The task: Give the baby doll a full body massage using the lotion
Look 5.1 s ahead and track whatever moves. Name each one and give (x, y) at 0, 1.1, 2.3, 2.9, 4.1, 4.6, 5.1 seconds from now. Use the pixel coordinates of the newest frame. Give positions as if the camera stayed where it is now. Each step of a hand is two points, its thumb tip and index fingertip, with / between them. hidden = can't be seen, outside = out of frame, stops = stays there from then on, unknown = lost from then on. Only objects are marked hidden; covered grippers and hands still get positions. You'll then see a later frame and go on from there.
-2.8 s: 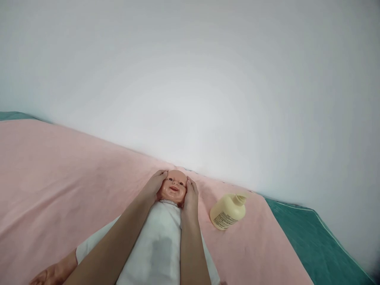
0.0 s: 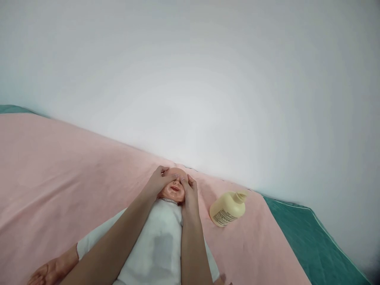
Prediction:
left hand: (177, 174)/(170, 169) (177, 170)/(171, 169) (175, 167)/(170, 169) (172, 168)/(171, 168) (173, 169)/(171, 168) (169, 170)/(172, 168) (170, 181)/(169, 174)

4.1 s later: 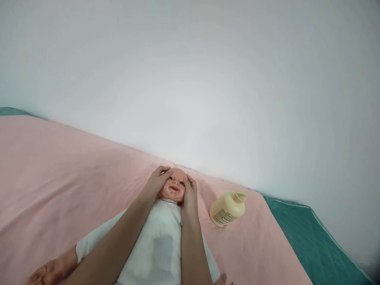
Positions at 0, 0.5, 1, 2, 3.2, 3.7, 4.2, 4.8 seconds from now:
left hand: (172, 170)/(170, 169) (169, 171)/(171, 168) (169, 182)/(169, 175) (167, 188)/(161, 172) unknown

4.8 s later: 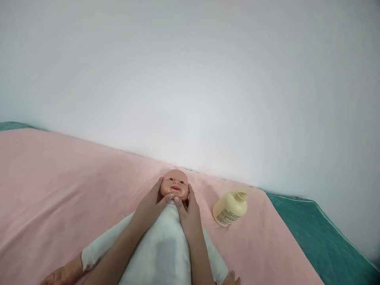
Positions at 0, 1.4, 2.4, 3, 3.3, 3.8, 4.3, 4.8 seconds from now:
left hand: (170, 191)/(161, 176) (170, 192)/(163, 176) (171, 194)/(163, 176) (162, 184)/(163, 177) (170, 191)/(163, 176) (166, 190)/(162, 176) (162, 184)/(161, 177) (203, 197)/(200, 213)
right hand: (177, 194)/(189, 183) (179, 194)/(189, 182) (179, 194)/(189, 182) (188, 191)/(189, 183) (178, 194)/(189, 182) (183, 193)/(189, 182) (187, 192)/(190, 183) (256, 206)/(255, 189)

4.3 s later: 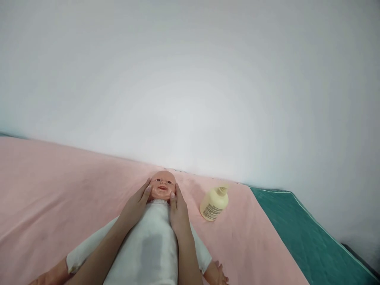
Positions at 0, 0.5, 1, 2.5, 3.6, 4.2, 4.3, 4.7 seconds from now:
left hand: (149, 185)/(149, 178) (183, 191)/(181, 206) (219, 177)/(217, 188) (163, 276)/(166, 210) (157, 249)/(166, 220) (124, 212)/(133, 206) (125, 211)/(133, 202) (146, 234)/(157, 223)
right hand: (173, 191)/(177, 182) (231, 197)/(232, 182) (228, 205)/(234, 185) (173, 205)/(154, 189) unknown

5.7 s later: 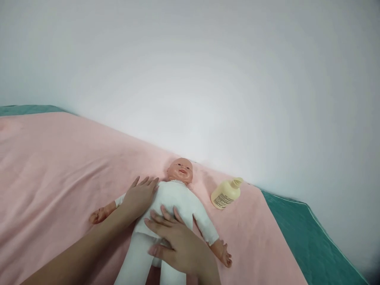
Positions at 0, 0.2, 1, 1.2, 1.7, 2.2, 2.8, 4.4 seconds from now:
left hand: (154, 186)/(158, 180) (153, 184)/(159, 177) (177, 236)/(189, 212) (176, 211)/(183, 194) (153, 186)/(158, 181) (170, 198)/(176, 188) (178, 218)/(187, 201) (108, 209)/(110, 195)
right hand: (150, 245)/(147, 215) (158, 219)/(158, 198) (181, 233)/(192, 195) (180, 231)/(192, 194) (151, 237)/(148, 211) (176, 208)/(186, 188) (182, 227)/(191, 195) (226, 253)/(236, 239)

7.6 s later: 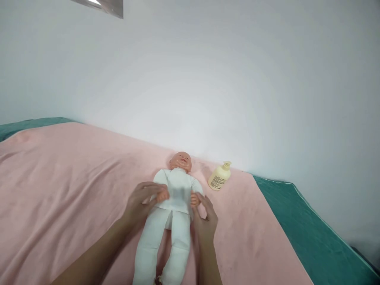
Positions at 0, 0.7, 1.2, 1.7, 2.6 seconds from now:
left hand: (158, 192)/(162, 189) (126, 176)/(125, 178) (149, 185)/(147, 179) (168, 202)/(174, 201) (127, 176)/(129, 181)
right hand: (195, 203)/(198, 194) (225, 199)/(223, 202) (215, 198)/(219, 194) (184, 208)/(180, 201) (225, 201)/(224, 204)

